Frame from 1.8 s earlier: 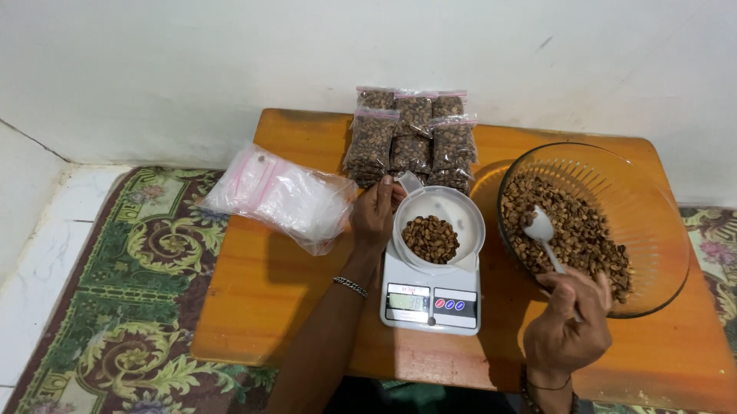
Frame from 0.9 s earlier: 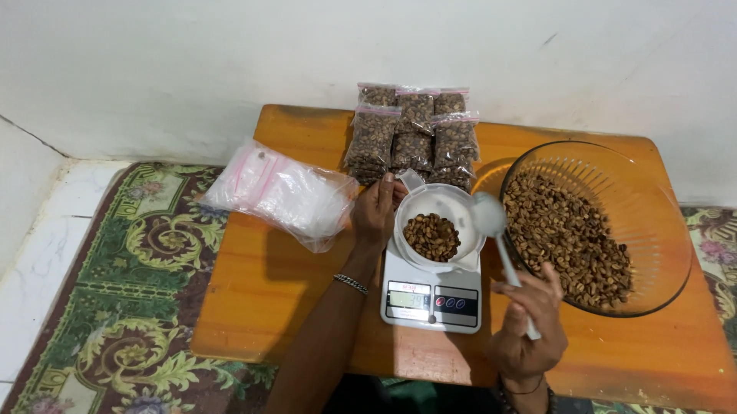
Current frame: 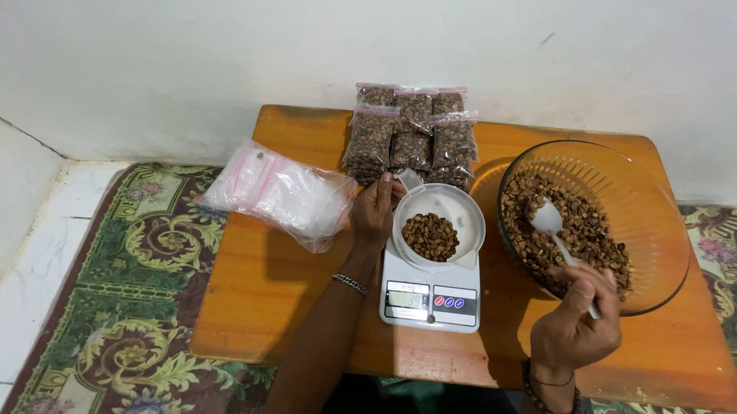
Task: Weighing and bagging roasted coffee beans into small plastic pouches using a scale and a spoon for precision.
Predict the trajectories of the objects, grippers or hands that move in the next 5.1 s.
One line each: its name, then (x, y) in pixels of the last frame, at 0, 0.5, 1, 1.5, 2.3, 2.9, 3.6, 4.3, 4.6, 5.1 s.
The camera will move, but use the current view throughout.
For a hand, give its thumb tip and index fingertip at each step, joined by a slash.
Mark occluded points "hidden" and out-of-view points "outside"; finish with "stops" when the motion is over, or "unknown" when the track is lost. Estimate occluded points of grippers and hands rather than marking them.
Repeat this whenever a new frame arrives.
metal spoon: (561, 245) (513, 252) (565, 241) (542, 248) (501, 255) (549, 243) (554, 246) (555, 241) (545, 244) (545, 247)
right hand: (589, 279)/(565, 272) (542, 302)/(525, 286) (590, 277)/(575, 267) (556, 274)/(540, 273) (526, 301)/(510, 294) (562, 271)/(543, 269) (594, 282)/(569, 275) (569, 269)/(551, 265) (560, 271)/(545, 270) (573, 270)/(550, 272)

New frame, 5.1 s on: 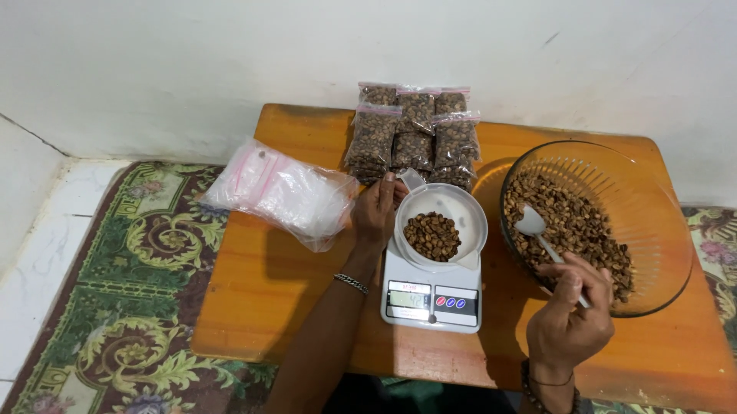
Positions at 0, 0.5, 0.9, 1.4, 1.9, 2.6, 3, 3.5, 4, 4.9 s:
metal spoon: (547, 247) (515, 249) (576, 199) (596, 233) (554, 210) stops
small clear zip pouch: hidden hidden hidden hidden hidden hidden hidden hidden (327, 195) (356, 261)
left hand: (389, 177)/(405, 197) (390, 178)/(405, 196) (390, 179)/(406, 195) (390, 180)/(406, 196) (376, 179)/(393, 186) (328, 212)/(327, 205) (343, 216)/(329, 198) (341, 201)/(332, 208) (308, 168)/(310, 167) (324, 205)/(339, 209)
right hand: (576, 270)/(552, 272) (546, 294)/(534, 284) (588, 210)/(579, 211) (644, 214)/(630, 230) (546, 244)/(570, 226) (538, 235)/(551, 233) (538, 235)/(551, 234) (536, 236)/(549, 234) (533, 238)/(549, 232) (389, 279)/(380, 281)

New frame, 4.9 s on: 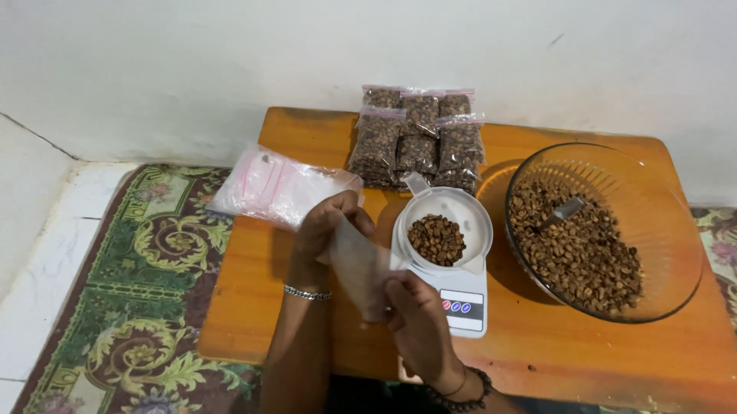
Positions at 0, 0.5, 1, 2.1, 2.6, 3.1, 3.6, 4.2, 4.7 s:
small clear zip pouch: (362, 267) (368, 308) (423, 261) (476, 215) (487, 217) (485, 223) (478, 222) (476, 231) (475, 256)
left hand: (330, 211)/(344, 216) (339, 228)/(358, 215) (345, 211)/(361, 200) (462, 191)/(456, 175) (479, 213)/(472, 204) (480, 213)/(471, 205) (459, 212)/(462, 205) (445, 224)/(447, 215) (445, 250)/(450, 240)
right hand: (394, 285)/(385, 287) (449, 294)/(449, 297) (472, 236)/(470, 228) (516, 223)/(510, 217) (505, 237)/(515, 232) (493, 262)/(490, 224) (497, 212)/(498, 194) (457, 218)/(467, 189) (464, 206)/(469, 205)

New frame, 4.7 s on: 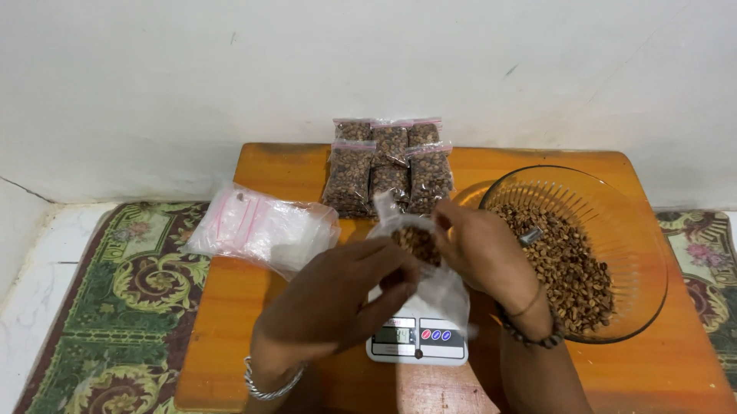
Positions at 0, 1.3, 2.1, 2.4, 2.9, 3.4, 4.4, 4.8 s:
translucent plastic measuring cup: (419, 244) (482, 188) (488, 187) (490, 187) (490, 187) (486, 184) stops
small clear zip pouch: (438, 297) (451, 277) (452, 278) (452, 278) (452, 278) (449, 277) stops
left hand: (407, 292)/(412, 281) (425, 268)/(424, 265) (429, 266)/(427, 258) stops
right hand: (438, 232)/(442, 231) (538, 200)/(561, 233) (546, 199)/(570, 228) (546, 201)/(571, 237) (545, 203)/(568, 230) (541, 207)/(565, 235) stops

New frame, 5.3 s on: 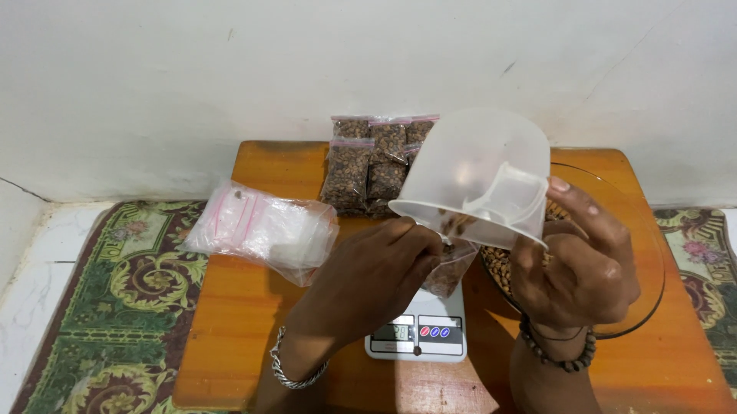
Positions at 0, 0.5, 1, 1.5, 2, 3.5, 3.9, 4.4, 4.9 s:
translucent plastic measuring cup: (478, 181) (529, 165) (433, 213) (425, 237) (423, 251) stops
small clear zip pouch: (446, 267) (443, 253) (436, 244) (433, 241) (438, 242) (465, 250) (462, 260) (462, 272) (464, 278)
left hand: (434, 259)/(430, 255) (430, 249)/(428, 241) (414, 255)/(411, 250) (415, 250)/(412, 243) (426, 251)/(423, 247) (435, 235)/(426, 225) (452, 261)/(448, 244) (459, 267)/(459, 256) (457, 273)/(459, 263)
right hand: (525, 222)/(558, 247) (605, 203)/(606, 233) (465, 193)/(473, 190) (442, 227)/(455, 231) (481, 232)/(466, 195) (523, 230)/(522, 219) (468, 273)/(480, 226) (465, 276)/(472, 257) (456, 279)/(477, 271)

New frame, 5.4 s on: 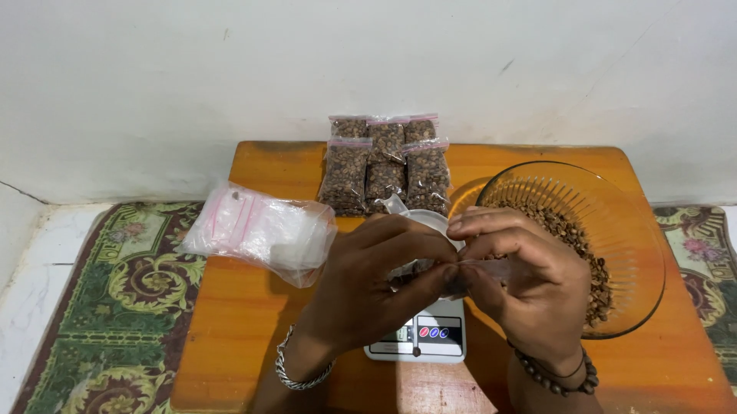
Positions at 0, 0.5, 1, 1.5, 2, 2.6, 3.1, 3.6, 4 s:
small clear zip pouch: (458, 276) (456, 275) (431, 269) (425, 274) (449, 279) (347, 243) (420, 221) (302, 118) (336, 118)
left hand: (463, 280)/(450, 266) (456, 275)/(450, 264) (409, 254)/(402, 242) (412, 261)/(409, 250) (452, 273)/(442, 262) (274, 221)/(271, 218) (387, 226)/(379, 175) (300, 153)/(271, 123) (329, 144)/(309, 122)
right hand: (451, 281)/(466, 267) (448, 283)/(464, 268) (454, 275)/(466, 260) (461, 289)/(472, 246) (453, 283)/(465, 267) (523, 236)/(536, 226) (435, 269)/(427, 249) (583, 215)/(566, 188) (601, 219)/(585, 194)

